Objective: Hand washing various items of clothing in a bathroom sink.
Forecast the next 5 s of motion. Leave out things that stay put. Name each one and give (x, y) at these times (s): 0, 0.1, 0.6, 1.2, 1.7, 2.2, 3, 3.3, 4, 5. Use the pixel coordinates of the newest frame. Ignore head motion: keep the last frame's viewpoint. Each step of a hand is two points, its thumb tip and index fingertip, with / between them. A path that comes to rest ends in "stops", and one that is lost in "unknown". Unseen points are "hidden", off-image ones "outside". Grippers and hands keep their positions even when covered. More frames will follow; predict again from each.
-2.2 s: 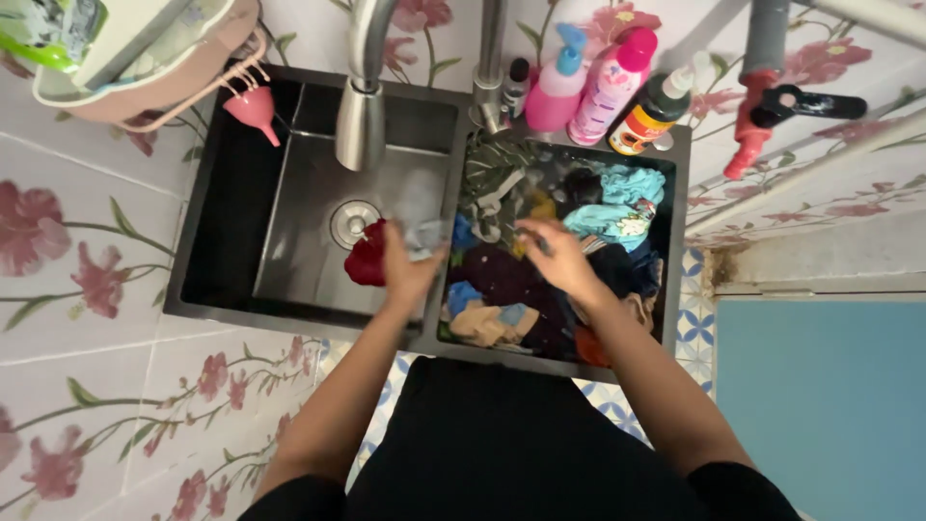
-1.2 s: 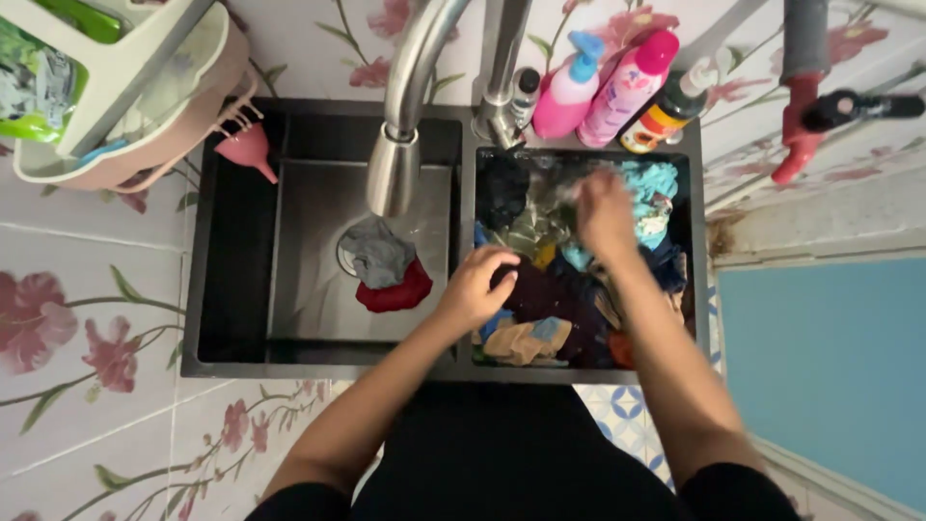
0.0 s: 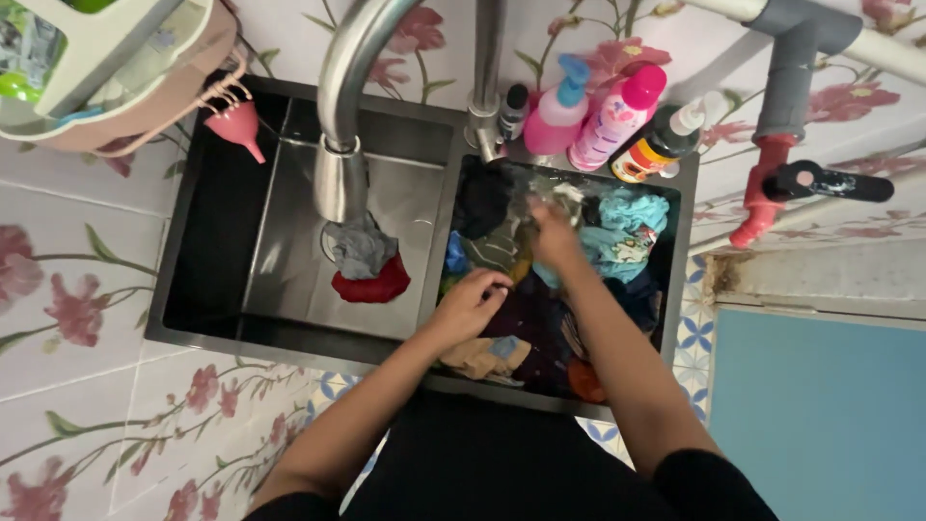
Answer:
olive green patterned garment: (553, 203) (546, 202) (584, 254) (584, 272) (570, 274) (571, 284) (363, 243) (375, 262) stops
black garment: (482, 197) (482, 197) (482, 197) (482, 197) (482, 197) (482, 197) (477, 189) (526, 187) (519, 196) (525, 211)
left hand: (504, 291)/(507, 285) (509, 287)/(513, 280) (552, 264)/(554, 216) (588, 253)/(572, 214) (589, 269)/(585, 264) (588, 283)/(574, 275) (422, 279)/(392, 244) (430, 280)/(424, 263) (448, 276)/(448, 261) (495, 262)/(500, 257)
right hand: (528, 227)/(531, 197) (530, 212)/(532, 193) (633, 241)/(629, 233) (599, 260)/(547, 241) (526, 318)/(531, 275) (529, 298)/(541, 272) (477, 213)/(488, 179) (543, 204)/(562, 201) (534, 200)/(542, 179) (528, 222)/(538, 205)

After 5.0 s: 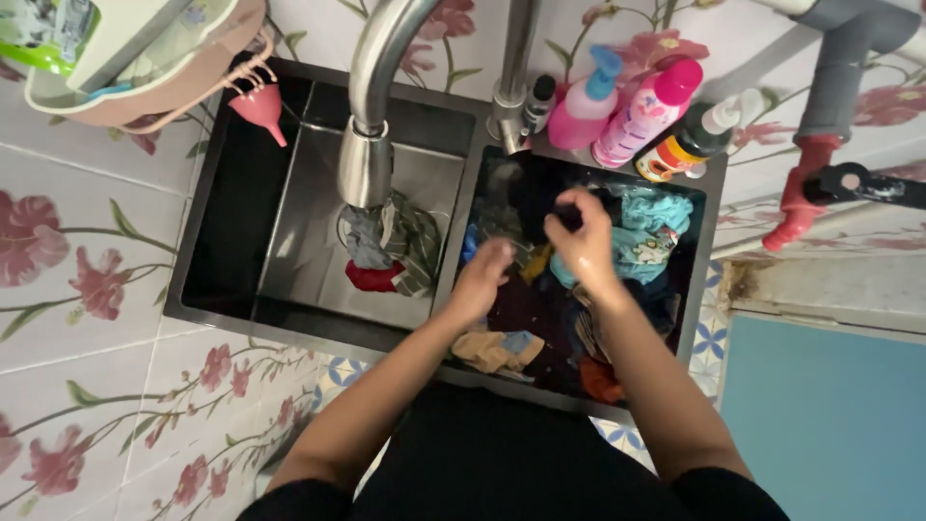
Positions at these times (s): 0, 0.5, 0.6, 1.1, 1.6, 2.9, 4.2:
black garment: (550, 207) (574, 263) (580, 258) (565, 288) (513, 246) (403, 227) (403, 227)
olive green patterned garment with cream trim: (501, 220) (501, 220) (501, 220) (501, 220) (501, 220) (526, 209) (576, 274)
left hand: (515, 257)/(520, 253) (555, 253)/(560, 238) (587, 266)/(585, 261) (576, 337)/(584, 280) (526, 279)/(505, 241) (476, 269)/(469, 245) (591, 257)/(584, 230)
right hand: (551, 219)/(562, 202) (589, 243)/(591, 216) (598, 246)/(577, 220) (549, 276)/(565, 270) (546, 227)/(542, 212) (521, 234)/(538, 196) (613, 271)/(561, 246)

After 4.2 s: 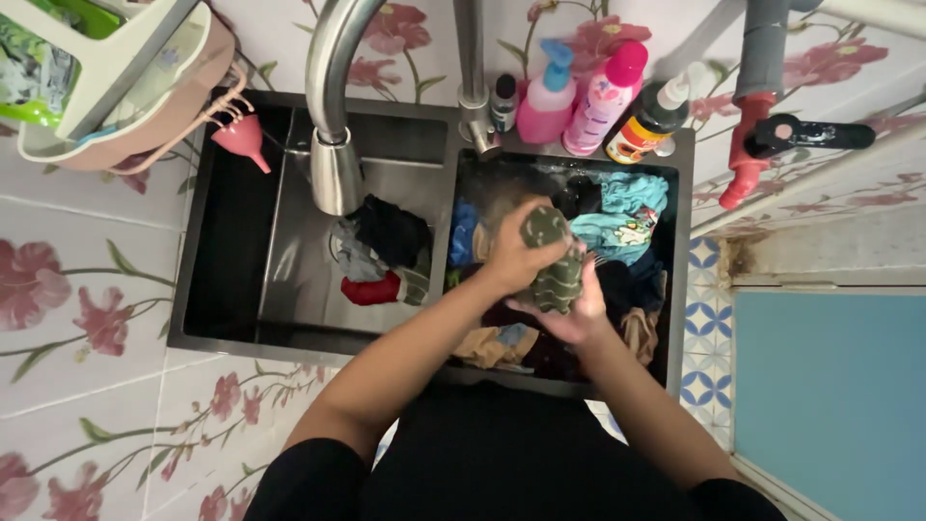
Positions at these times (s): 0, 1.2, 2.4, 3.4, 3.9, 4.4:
olive green patterned garment with cream trim: (551, 260) (333, 247) (290, 222) stops
mustard yellow garment: hidden (526, 235) (517, 187) (504, 197) (550, 221) (552, 247)
left hand: (570, 246)/(561, 221) (408, 265)/(363, 242) (477, 290)/(477, 275) (482, 295)/(482, 280) (534, 240)/(532, 190) (563, 224)/(556, 194)
right hand: (595, 258)/(543, 240) (535, 249)/(533, 230) (540, 191)/(564, 164) (516, 231)/(523, 196) (569, 218)/(565, 198) (597, 233)/(544, 221)

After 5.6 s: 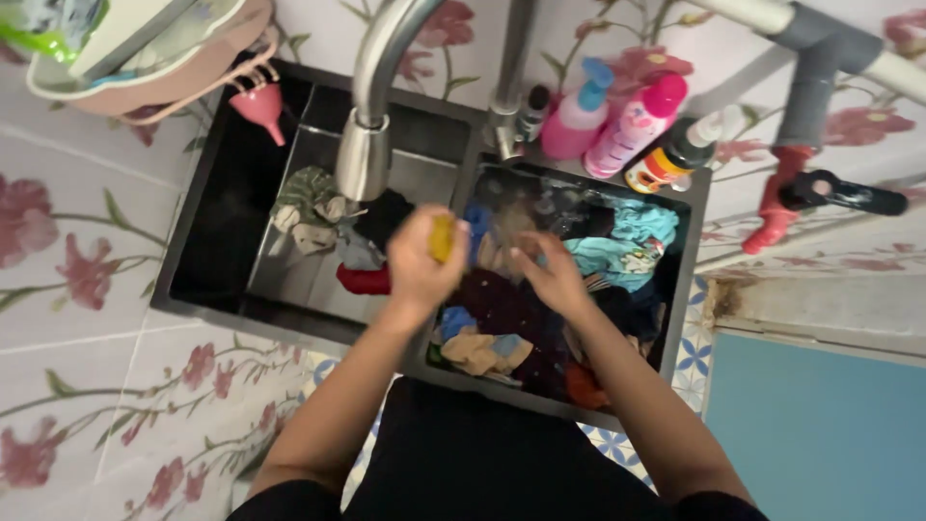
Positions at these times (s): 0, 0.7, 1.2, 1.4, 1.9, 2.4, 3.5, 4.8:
mustard yellow garment: (440, 237) (339, 225) stops
bright blue garment: (476, 227) (513, 213) (518, 206) (514, 191) (524, 195) (542, 235) (584, 304) (413, 162)
beige garment: (506, 239) (506, 239) (506, 239) (506, 239) (506, 239) (506, 239) (506, 239) (561, 228)
left hand: (464, 225)/(449, 217) (455, 256)/(455, 237) (506, 274)/(498, 244) (499, 290)/(491, 267) (503, 281)/(499, 266) (505, 209)/(502, 210) (589, 350)/(604, 266) (456, 241)/(446, 224)
right hand: (513, 255)/(520, 236) (556, 190)/(548, 188) (535, 206)/(538, 194) (519, 219)/(521, 194) (550, 194)/(552, 175) (559, 231)/(554, 223) (573, 276)/(578, 286) (588, 236)/(582, 220)

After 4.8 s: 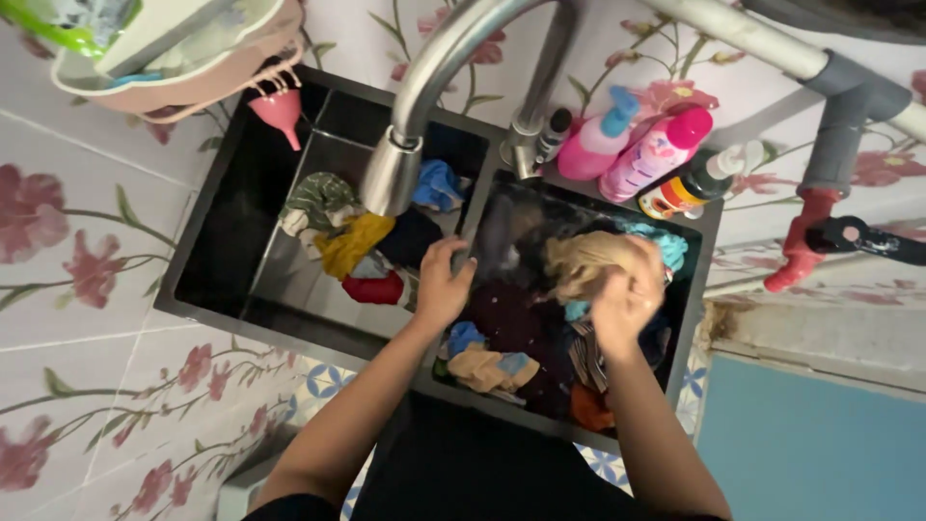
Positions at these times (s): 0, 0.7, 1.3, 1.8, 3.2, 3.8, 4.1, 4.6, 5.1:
beige garment: (590, 260) (527, 224) (535, 243) (530, 235) (612, 332) (586, 291) (465, 233) (348, 156) (348, 156)
dark maroon garment: hidden hidden hidden hidden hidden hidden hidden (522, 207) (512, 235)
left hand: (471, 261)/(462, 244) (503, 300)/(501, 291) (534, 267)/(537, 252) (507, 259)/(511, 264) (548, 293)/(610, 351) (575, 325)/(560, 312) (496, 267)/(487, 254) (434, 265)/(436, 257) (470, 266)/(474, 259)
right hand: (610, 266)/(603, 249) (518, 248)/(513, 232) (537, 252)/(538, 229) (531, 237)/(529, 225) (613, 300)/(597, 303) (571, 261)/(571, 269) (530, 240)/(533, 227) (510, 223)/(517, 202) (527, 210)/(530, 215)

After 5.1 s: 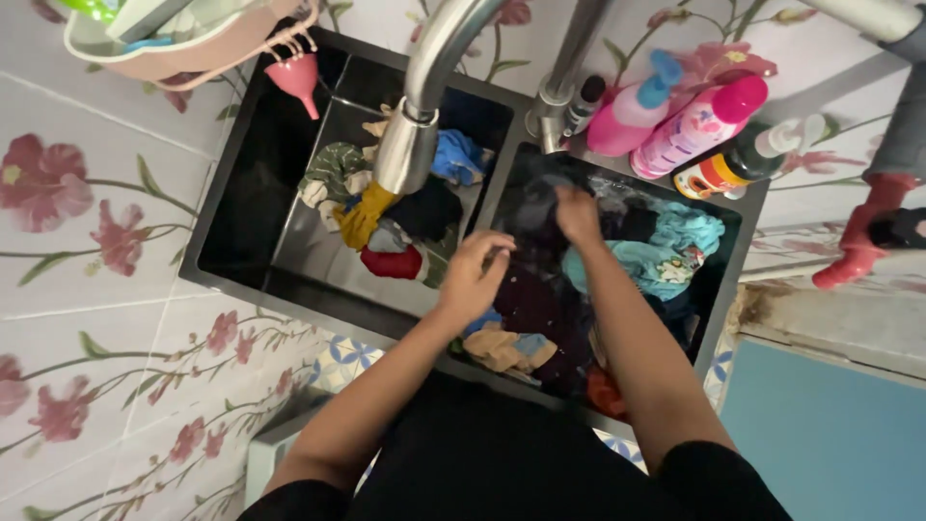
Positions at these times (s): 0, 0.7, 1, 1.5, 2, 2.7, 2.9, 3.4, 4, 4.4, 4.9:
dark maroon garment: (541, 214) (543, 248) (574, 239) (606, 276) (606, 277) (569, 268) (458, 227) (416, 206) stops
blue-grey garment: (551, 203) (551, 203) (551, 203) (551, 203) (551, 203) (551, 203) (551, 203) (532, 209) (622, 276) (627, 279) (628, 221)
left hand: (502, 249)/(507, 242) (522, 267)/(525, 263) (536, 247)/(535, 244) (586, 237)/(603, 237) (583, 242)/(605, 263) (545, 228)/(577, 246) (420, 213)/(455, 212) (494, 240)/(478, 204) (615, 323)/(639, 235) (613, 304)/(618, 277) (647, 252)/(636, 245)
right hand: (558, 187)/(560, 193) (550, 239)/(548, 233) (615, 232)/(603, 217) (644, 244)/(610, 227) (619, 250)/(604, 263) (595, 263)/(576, 244) (546, 227)/(563, 196) (553, 223)/(572, 182) (605, 271)/(611, 255) (615, 283)/(609, 251) (616, 277)/(578, 260)

